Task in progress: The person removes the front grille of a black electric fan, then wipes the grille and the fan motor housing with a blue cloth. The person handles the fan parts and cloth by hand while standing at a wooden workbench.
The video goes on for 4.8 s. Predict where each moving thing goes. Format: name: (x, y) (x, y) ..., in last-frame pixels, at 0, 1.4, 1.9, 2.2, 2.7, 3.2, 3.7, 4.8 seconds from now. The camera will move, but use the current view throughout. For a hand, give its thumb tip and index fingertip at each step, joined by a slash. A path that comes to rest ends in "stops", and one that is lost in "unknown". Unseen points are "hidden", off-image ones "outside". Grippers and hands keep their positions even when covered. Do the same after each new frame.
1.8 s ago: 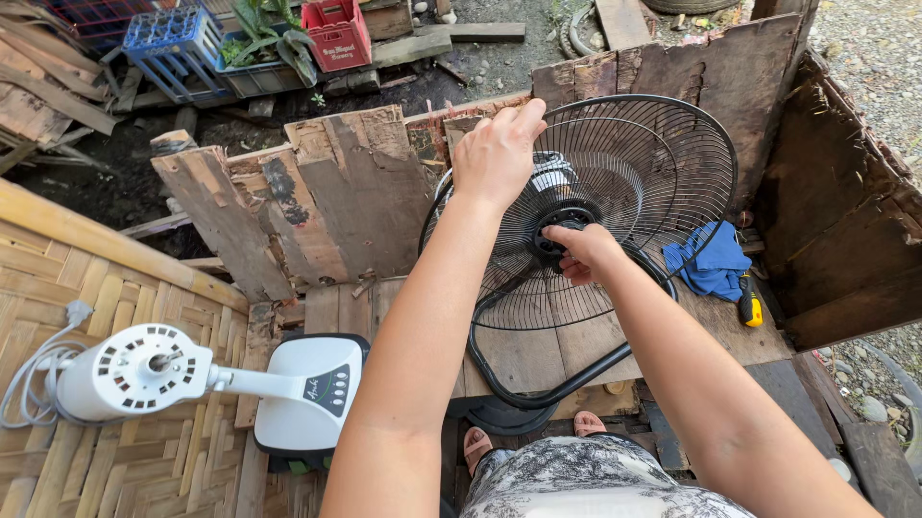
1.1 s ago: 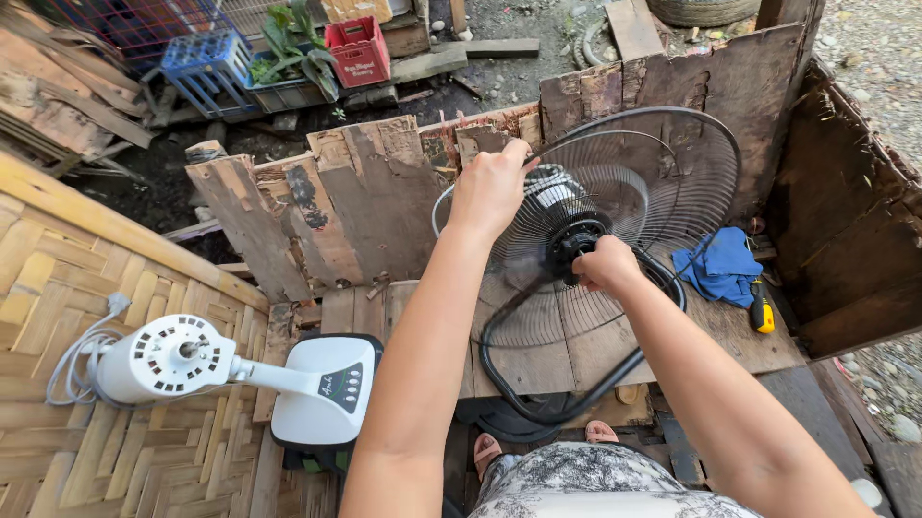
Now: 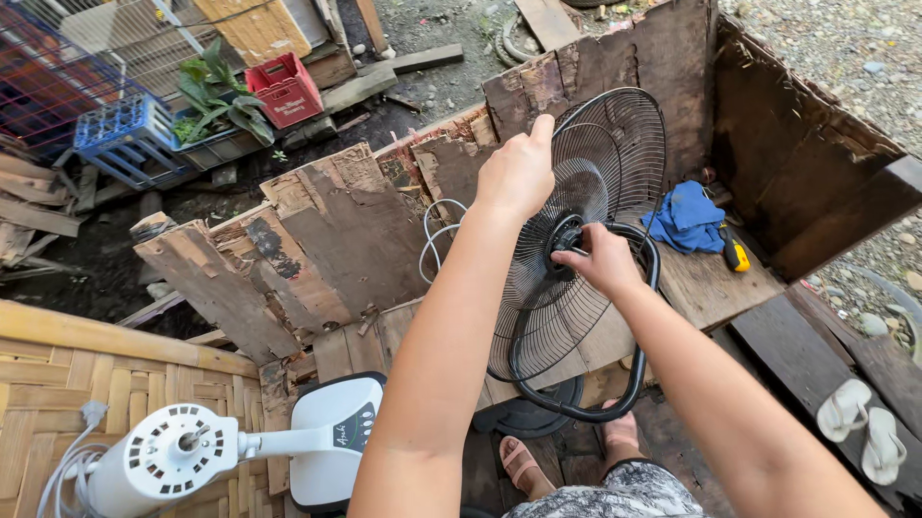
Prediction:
right hand: (557, 257)/(587, 234) (552, 247)/(570, 272) (547, 250)/(564, 271) (547, 248)/(566, 266) (552, 252)/(569, 261) (554, 259)/(582, 258) stops

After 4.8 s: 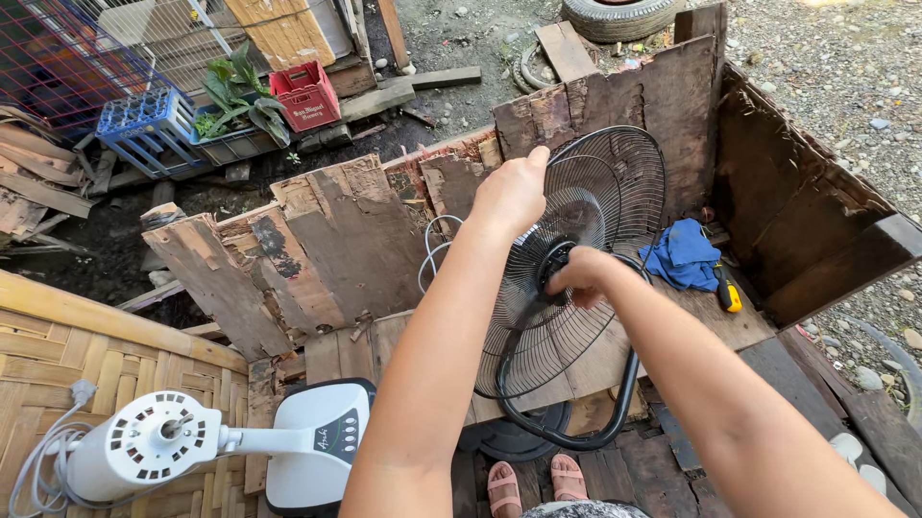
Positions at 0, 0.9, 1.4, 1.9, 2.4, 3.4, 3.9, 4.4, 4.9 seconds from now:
right hand: (554, 291)/(574, 289) (564, 264)/(560, 276) (551, 269)/(566, 284) (555, 270)/(567, 257) (545, 277)/(566, 266) (563, 262)/(576, 247) (563, 255)/(575, 251) (558, 293)/(568, 287) (564, 285)/(585, 268)

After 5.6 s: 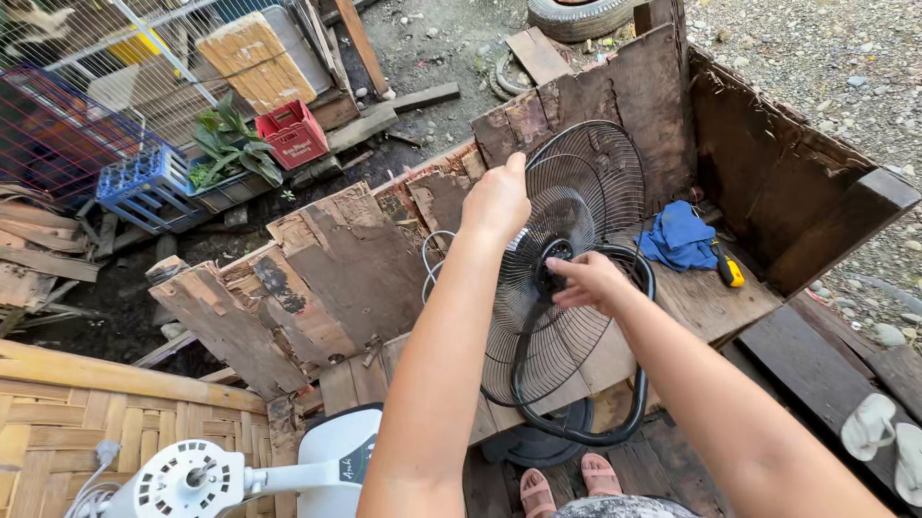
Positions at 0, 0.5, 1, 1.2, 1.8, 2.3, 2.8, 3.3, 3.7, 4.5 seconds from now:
black electric fan with wire grille: (553, 259) (558, 264) (561, 263) (559, 260) (555, 265) (551, 260) (575, 259) stops
left hand: (512, 189)/(516, 171) (520, 181)/(509, 159) (471, 306)/(463, 282) (462, 307)/(459, 280) (471, 308)/(467, 283) (466, 296)/(447, 274) (537, 216)/(528, 169) stops
right hand: (556, 268)/(572, 272) (551, 270)/(573, 264) (547, 281)/(568, 250) (555, 265)/(577, 254) (555, 261)/(574, 255) (549, 258)/(556, 263) (545, 260)/(541, 267) (548, 277)/(568, 252) (546, 281)/(557, 249) (551, 286)/(549, 254)

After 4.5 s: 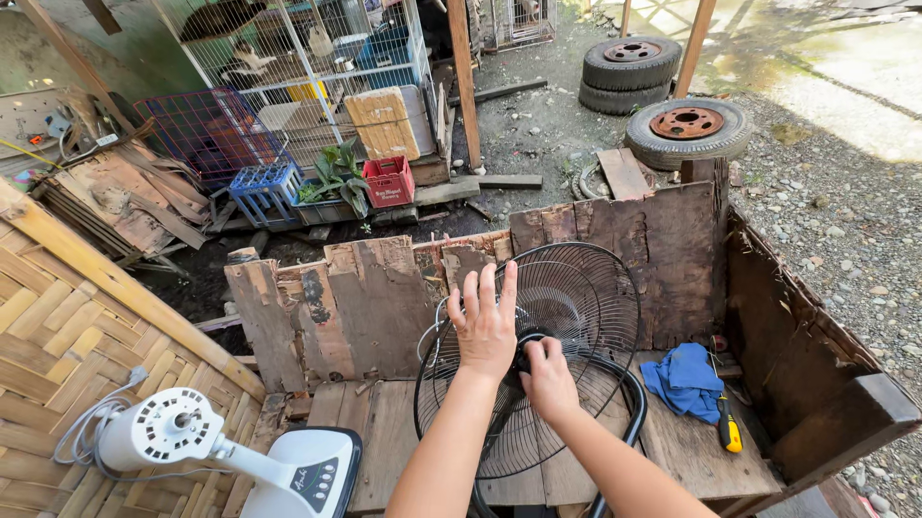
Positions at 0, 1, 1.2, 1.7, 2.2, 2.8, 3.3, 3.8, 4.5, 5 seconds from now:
right hand: (520, 378)/(527, 347) (533, 348)/(535, 360) (522, 376)/(557, 351) (525, 377)/(539, 346) (526, 359)/(549, 356) (525, 362)/(548, 356) (533, 353)/(550, 361) (539, 349)/(547, 363) (525, 378)/(542, 348) (528, 360)/(550, 359)

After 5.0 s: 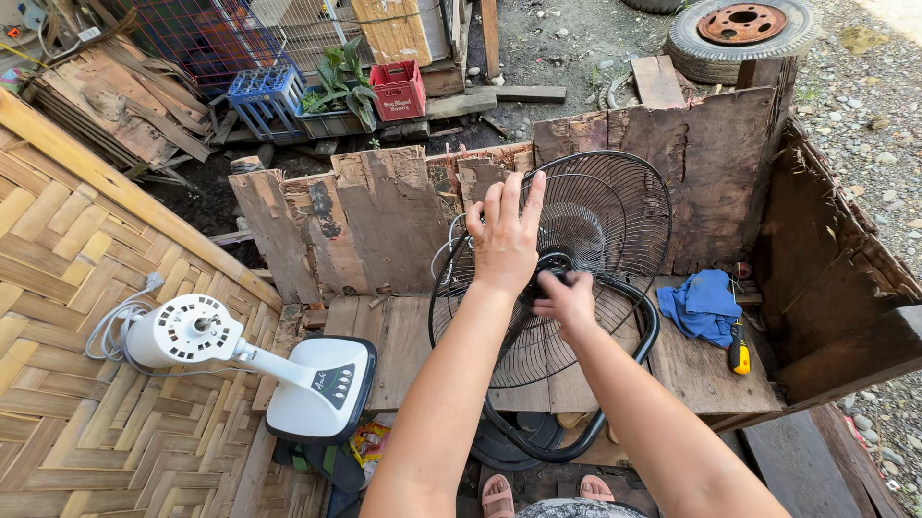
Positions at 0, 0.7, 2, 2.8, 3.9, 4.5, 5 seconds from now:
black plastic ring nut: (553, 278) (549, 274) (550, 279) (607, 292) (644, 344) (661, 316) (699, 323)
blue cloth: (700, 307) (700, 307) (700, 307) (700, 307) (700, 307) (702, 302) (736, 329)
left hand: (524, 221)/(538, 174) (525, 221)/(539, 173) (524, 226)/(539, 175) (523, 221)/(546, 174) (636, 341)/(643, 341) (662, 315)/(664, 314) (696, 330)/(701, 323)
right hand: (543, 275)/(565, 275) (539, 301)/(549, 263) (556, 266)/(551, 279) (587, 306)/(617, 274) (671, 350)/(674, 328) (729, 319)/(739, 309) (751, 334)/(756, 320)

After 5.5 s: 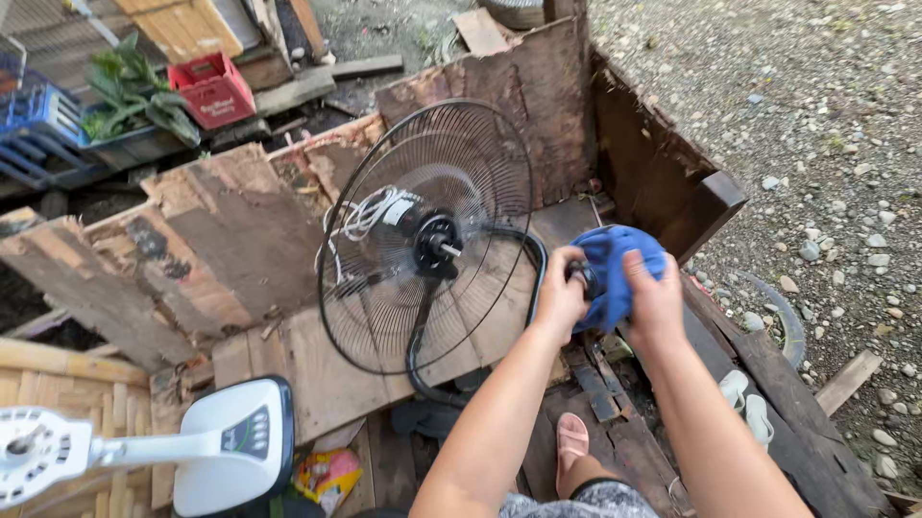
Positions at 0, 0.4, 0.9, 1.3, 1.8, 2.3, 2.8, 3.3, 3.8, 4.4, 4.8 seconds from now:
black plastic ring nut: (581, 278) (574, 286) (564, 298) (584, 290) (609, 278) (626, 274) (642, 271) (716, 298) (716, 372) (806, 506) outside
blue cloth: (617, 273) (594, 277) (653, 289) (643, 328) (632, 367) (635, 323) (700, 328) (724, 324) (716, 399) outside outside
left hand: (575, 278)/(576, 252) (567, 259)/(573, 239) (549, 262)/(568, 266) (573, 264)/(585, 267) (605, 274)/(615, 261) (574, 256)/(577, 256) (631, 269)/(628, 257) (692, 295)/(700, 284) (717, 353)/(722, 364) (812, 492)/(809, 496) outside
right hand: (631, 251)/(638, 244) (593, 278)/(595, 256) (646, 271)/(647, 251) (640, 294)/(641, 269) (605, 293)/(597, 295) (637, 296)/(632, 271) (697, 262)/(693, 249) (790, 272)/(755, 272) (757, 365)/(762, 365) outside outside

